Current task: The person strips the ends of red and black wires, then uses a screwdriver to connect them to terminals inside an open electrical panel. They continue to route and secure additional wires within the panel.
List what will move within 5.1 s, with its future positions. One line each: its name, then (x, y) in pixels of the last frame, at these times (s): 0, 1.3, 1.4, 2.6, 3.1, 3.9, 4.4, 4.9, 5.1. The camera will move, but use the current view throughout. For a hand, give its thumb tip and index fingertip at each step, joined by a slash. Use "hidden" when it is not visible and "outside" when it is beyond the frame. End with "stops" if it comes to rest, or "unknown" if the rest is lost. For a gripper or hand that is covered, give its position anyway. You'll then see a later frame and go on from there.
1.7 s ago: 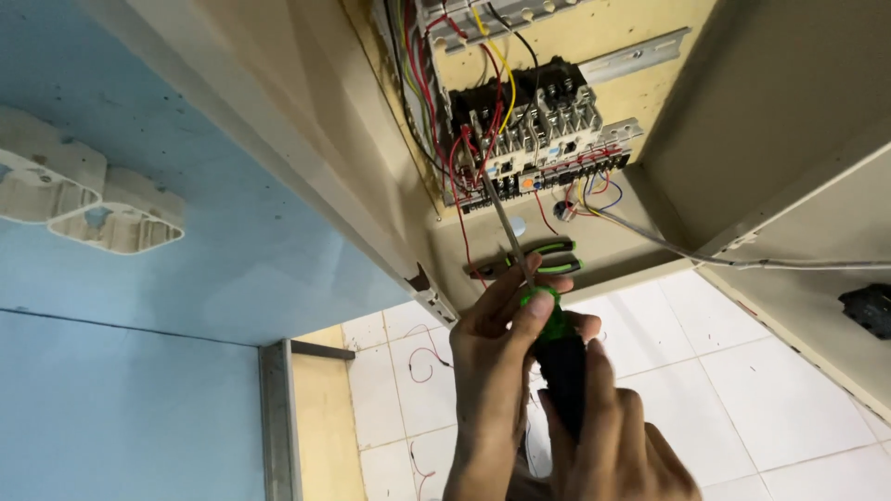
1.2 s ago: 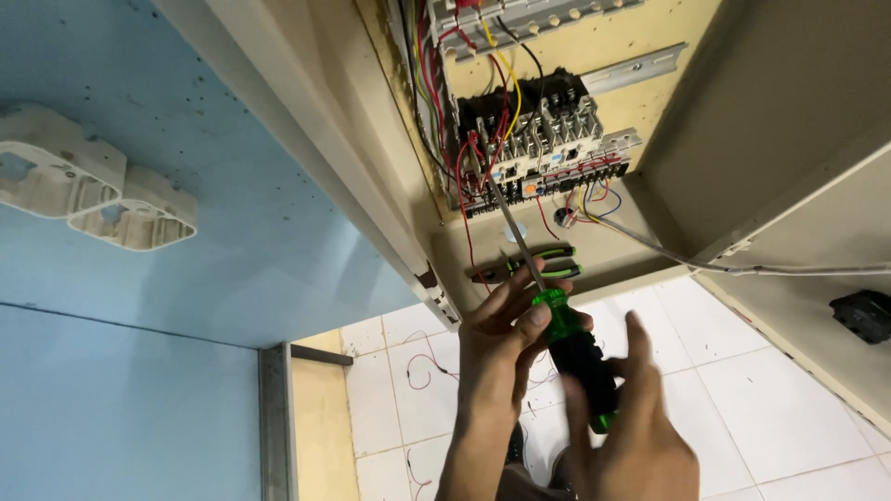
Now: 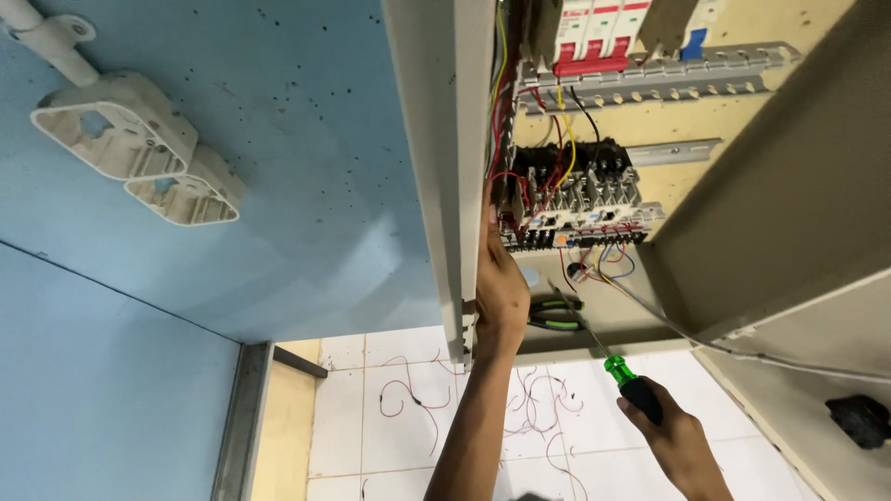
green and black screwdriver: (615, 366) (592, 296) stops
long red spliced wire: hidden hidden hidden (516, 181) (520, 184) (504, 239) (555, 301) (595, 315) (624, 287)
left hand: (489, 224)/(485, 185) (530, 153)/(514, 152) (531, 154)/(517, 151) (511, 201)/(503, 175) (503, 194)/(502, 162) (502, 241)/(496, 222) (488, 225)/(492, 220) (504, 235)/(502, 240) (505, 236)/(509, 245)
right hand: (625, 404)/(638, 383) (618, 321)/(609, 283) (617, 321)/(609, 282) (537, 174)/(549, 173) (527, 156)/(542, 160) (534, 311)/(527, 293) (584, 348)/(571, 328) (634, 352)/(616, 350) (652, 323)/(642, 324)

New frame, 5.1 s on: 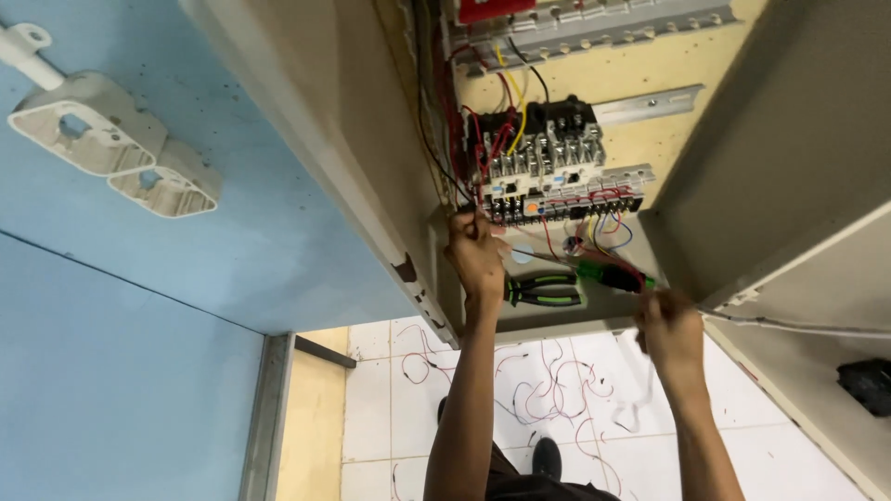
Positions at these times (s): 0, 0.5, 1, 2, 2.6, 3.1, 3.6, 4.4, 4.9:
long red spliced wire: (610, 259) (612, 197) (666, 193) (773, 325) (797, 349) (785, 356) (796, 366) (738, 352) (688, 270)
left hand: (482, 213)/(488, 222) (515, 223)/(522, 218) (616, 244)/(633, 195) (630, 246)/(647, 192) (717, 272)/(716, 256) (714, 260)/(719, 251) (714, 253)/(720, 243) (714, 247)/(723, 247) (678, 259)/(688, 258)
right hand: (646, 296)/(638, 298) (675, 197)/(661, 207) (683, 190)/(678, 211) (872, 434)/(850, 428) (886, 446)/(860, 440) (868, 451)/(836, 443) outside/(880, 489) (789, 481)/(761, 472) (702, 285)/(714, 271)

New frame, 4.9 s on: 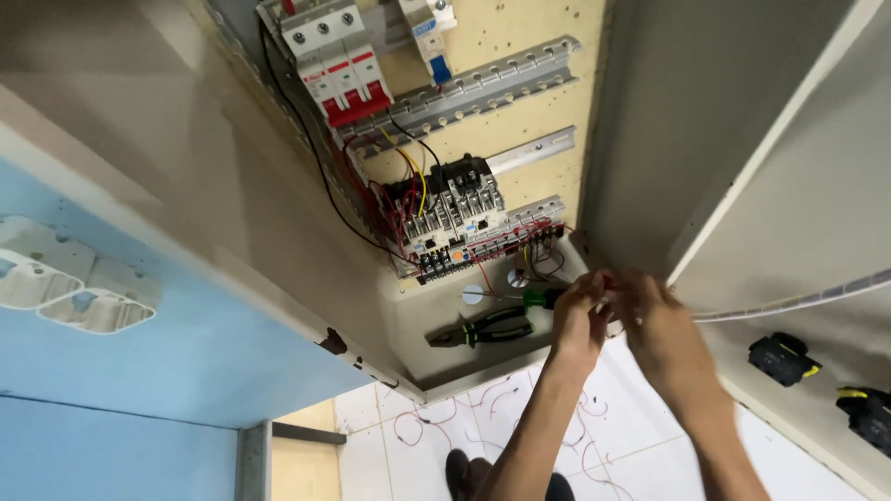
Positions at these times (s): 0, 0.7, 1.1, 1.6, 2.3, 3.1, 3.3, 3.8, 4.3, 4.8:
long red spliced wire: (608, 285) (590, 227) (580, 235) (569, 219) (566, 217) (562, 226) (558, 225) (555, 219) (552, 208) (554, 217)
left hand: (601, 275)/(609, 273) (523, 250)/(511, 235) (514, 244)/(512, 232) (523, 275)/(517, 243) (520, 289)/(518, 246) (509, 297)/(488, 248) (511, 293)/(498, 247) (534, 280)/(528, 228) (551, 277)/(535, 217) (533, 267)/(532, 219)
right hand: (618, 298)/(627, 282) (599, 252)/(587, 258) (602, 264)/(602, 269) (578, 237)/(581, 220) (565, 214)/(561, 218) (575, 227)/(573, 221) (568, 226)/(569, 220) (562, 220)/(565, 216) (557, 206)/(558, 203) (559, 220)/(551, 221)

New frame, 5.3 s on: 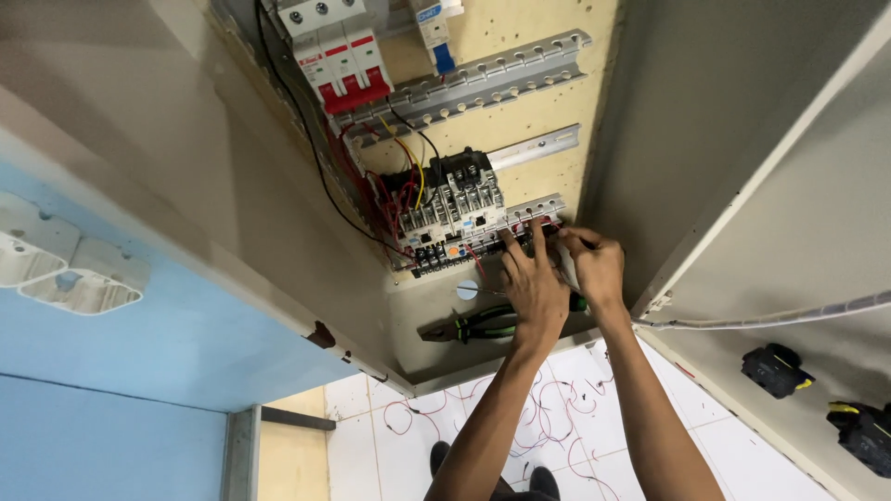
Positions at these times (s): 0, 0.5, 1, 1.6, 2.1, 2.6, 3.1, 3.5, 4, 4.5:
long red spliced wire: (562, 230) (560, 215) (553, 217) (549, 210) (551, 210) (541, 206) (556, 212) (552, 218) (562, 218) (587, 222)
right hand: (566, 230)/(559, 227) (563, 217)/(561, 215) (553, 223)/(553, 218) (554, 209)/(555, 212) (556, 210)/(558, 209) (542, 207)/(545, 207) (553, 209)/(552, 211) (558, 215)/(549, 217) (571, 220)/(573, 224) (597, 219)/(604, 233)

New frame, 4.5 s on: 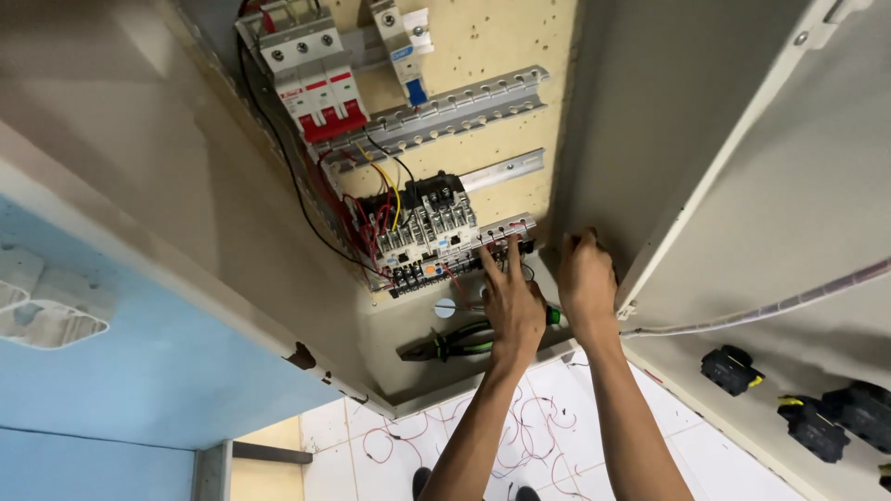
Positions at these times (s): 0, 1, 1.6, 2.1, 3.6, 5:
long red spliced wire: (560, 241) (521, 235) (531, 232) (527, 227) (543, 225) (675, 382)
left hand: (527, 292)/(512, 236) (533, 279)/(509, 239) (523, 283)/(512, 238) (531, 281)/(514, 241) (539, 289)/(515, 239) (616, 311)/(617, 320)
right hand: (569, 238)/(576, 251) (522, 235)/(518, 241) (531, 234)/(535, 233) (525, 229)/(523, 226) (548, 225)/(556, 228) outside

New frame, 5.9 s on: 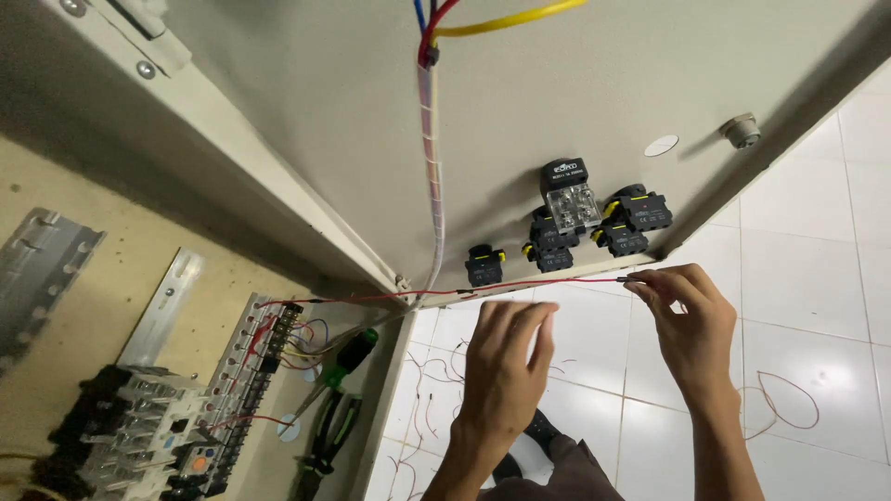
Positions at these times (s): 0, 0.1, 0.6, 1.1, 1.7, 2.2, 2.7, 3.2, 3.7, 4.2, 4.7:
long red spliced wire: (522, 283) (485, 288) (516, 294) (550, 297) (594, 332) (571, 367) (589, 385) (579, 393) (544, 396) (542, 405) (537, 426)
left hand: (549, 321)/(554, 307) (583, 301)/(587, 276) (634, 292)/(628, 280) (661, 301)/(661, 286) (712, 315)/(741, 315) (714, 344)/(735, 339) (739, 353)/(757, 349) (708, 344)/(727, 346) (673, 350)/(689, 350) (686, 361)/(686, 360) (676, 373)/(677, 396)
right hand: (630, 286)/(637, 281) (634, 285)/(638, 278) (686, 293)/(688, 287) (735, 282)/(738, 276) (760, 330)/(755, 327) (753, 330)/(747, 344) (772, 339)/(767, 353) (730, 321)/(749, 326) (689, 312)/(693, 323) (662, 304)/(673, 309) (673, 350)/(689, 347)

